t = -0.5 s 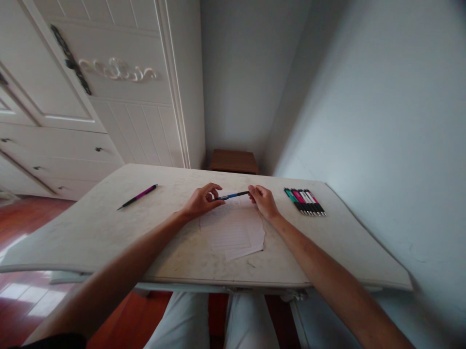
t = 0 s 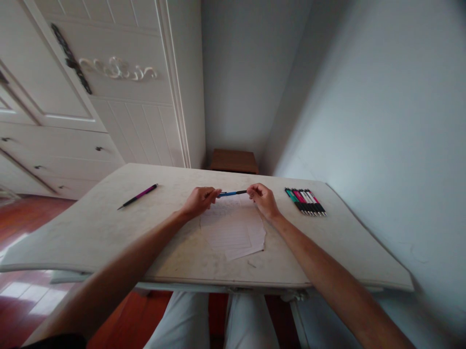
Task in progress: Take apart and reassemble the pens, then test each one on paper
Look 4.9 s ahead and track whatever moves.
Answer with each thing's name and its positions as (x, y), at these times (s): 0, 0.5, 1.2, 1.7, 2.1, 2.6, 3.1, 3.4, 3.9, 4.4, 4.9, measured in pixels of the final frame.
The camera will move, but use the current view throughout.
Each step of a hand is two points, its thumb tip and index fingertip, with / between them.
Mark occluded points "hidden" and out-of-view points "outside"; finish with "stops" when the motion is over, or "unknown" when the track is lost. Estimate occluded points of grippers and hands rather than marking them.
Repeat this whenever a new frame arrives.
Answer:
blue pen barrel: (226, 194) (226, 193) (225, 194) (225, 192) (223, 193) (221, 199) (217, 195) (215, 195) (216, 190) (217, 190) (217, 197)
black pen grip section: (242, 192) (242, 191) (241, 195) (245, 191) (248, 193) (253, 195) (255, 190) (255, 191) (254, 190) (254, 191) (257, 187)
left hand: (220, 191)/(215, 203) (218, 190)/(217, 198) (218, 188)/(213, 200) (217, 191)/(217, 192) (215, 191)/(218, 192) (213, 193)/(218, 195) (209, 189)/(215, 190) (203, 188)/(214, 190) (212, 188)/(214, 180) (213, 188)/(210, 179) (212, 195)/(213, 194)
right hand: (247, 189)/(248, 192) (247, 191)/(250, 188) (248, 189)/(247, 202) (248, 193)/(251, 191) (253, 195)/(254, 192) (258, 195)/(258, 194) (258, 190)/(260, 190) (259, 189)/(261, 188) (259, 190)/(260, 188) (258, 190)/(259, 188) (261, 187)/(262, 185)

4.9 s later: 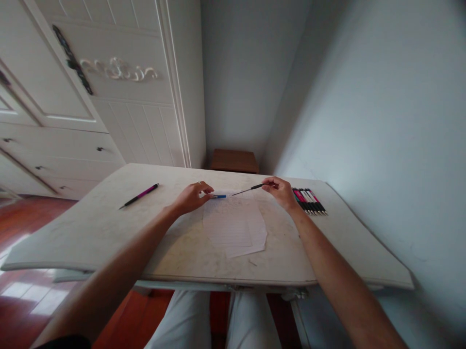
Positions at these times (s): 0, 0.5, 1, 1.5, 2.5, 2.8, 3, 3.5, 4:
black pen grip section: (257, 186) (250, 191) (244, 195) (238, 198) (239, 197) (239, 198) (239, 198) (242, 196) (250, 194)
thin ink refill: (242, 191) (234, 194) (232, 199) (230, 199) (232, 198) stops
left hand: (213, 195)/(214, 193) (223, 200)/(226, 195) (225, 200)/(227, 199) (226, 201)/(227, 200) (226, 202)/(229, 200) (226, 201)/(228, 201) (226, 201)/(227, 201) (226, 201)/(225, 203) (226, 202)/(228, 199)
right hand: (261, 187)/(262, 184) (255, 191)/(256, 189) (250, 195)/(250, 192) (243, 197)/(242, 196) (240, 197)/(237, 197) (241, 195)/(239, 196) (240, 195)/(237, 197) (243, 194)/(239, 196) (251, 189)/(249, 192)

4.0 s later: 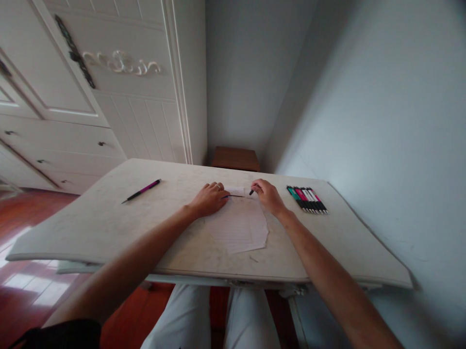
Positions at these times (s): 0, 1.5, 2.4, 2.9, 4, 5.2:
black pen grip section: (252, 192) (239, 196) (239, 195) (240, 196) (241, 195) (236, 193)
left hand: (228, 199)/(230, 197) (235, 203)/(238, 195) (236, 200)/(233, 201) (236, 199)/(230, 206) (236, 188)/(226, 208) (231, 187)/(224, 203)
right hand: (253, 187)/(251, 190) (246, 192)/(245, 198) (247, 188)/(249, 202) (248, 190)/(248, 202) (248, 190)/(249, 202) (245, 188)/(239, 196)

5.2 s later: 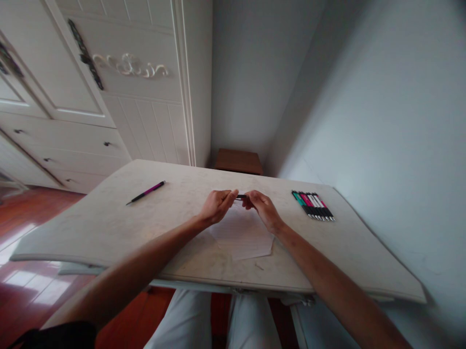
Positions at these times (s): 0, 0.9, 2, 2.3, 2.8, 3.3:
black pen grip section: (241, 197) (242, 198) (242, 199) (242, 199) (238, 202) (233, 204)
left hand: (237, 191)/(229, 207) (237, 193)/(230, 208) (238, 195)/(230, 210) (237, 194)/(230, 209) (238, 204)/(239, 203) (233, 207)/(236, 203)
right hand: (251, 192)/(244, 201) (252, 191)/(248, 208) (250, 193)/(249, 208) (245, 202)/(249, 199) (267, 194)/(263, 195) (267, 198)/(262, 196)

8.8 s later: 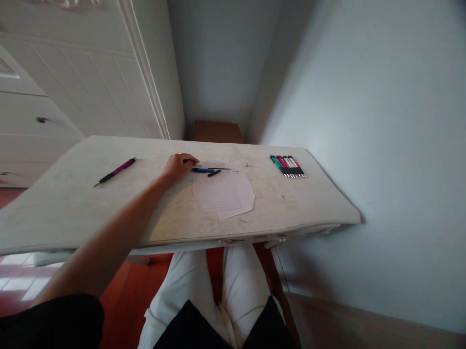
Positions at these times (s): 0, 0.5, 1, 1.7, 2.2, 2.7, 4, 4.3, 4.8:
left hand: (190, 163)/(197, 163) (189, 163)/(197, 163) (195, 162)/(198, 161) (201, 169)/(204, 168) (199, 168)/(203, 168) (192, 168)/(195, 169) (205, 169)/(207, 169) stops

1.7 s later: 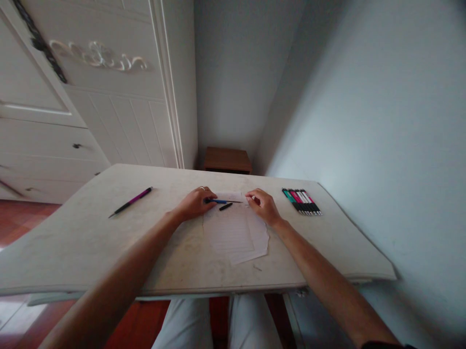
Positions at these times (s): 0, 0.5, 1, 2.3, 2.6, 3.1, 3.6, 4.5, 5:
thin ink refill: (234, 202) (234, 202) (234, 202) (236, 203) (234, 205) (231, 204) (234, 203) (247, 196) (248, 192)
left hand: (215, 203)/(219, 201) (214, 202)/(217, 202) (207, 202)/(209, 203) (220, 204)/(221, 202) (222, 206)/(223, 204) (221, 206)/(222, 204) (220, 205)/(221, 205) (220, 203)/(221, 201) (246, 210)/(242, 208)
right hand: (249, 199)/(245, 199) (242, 205)/(234, 199) (244, 205)/(237, 195) (251, 207)/(244, 201) (246, 206)/(239, 198) (242, 204)/(234, 199) (244, 204)/(237, 200) (259, 197)/(250, 194) (260, 195)/(250, 190)

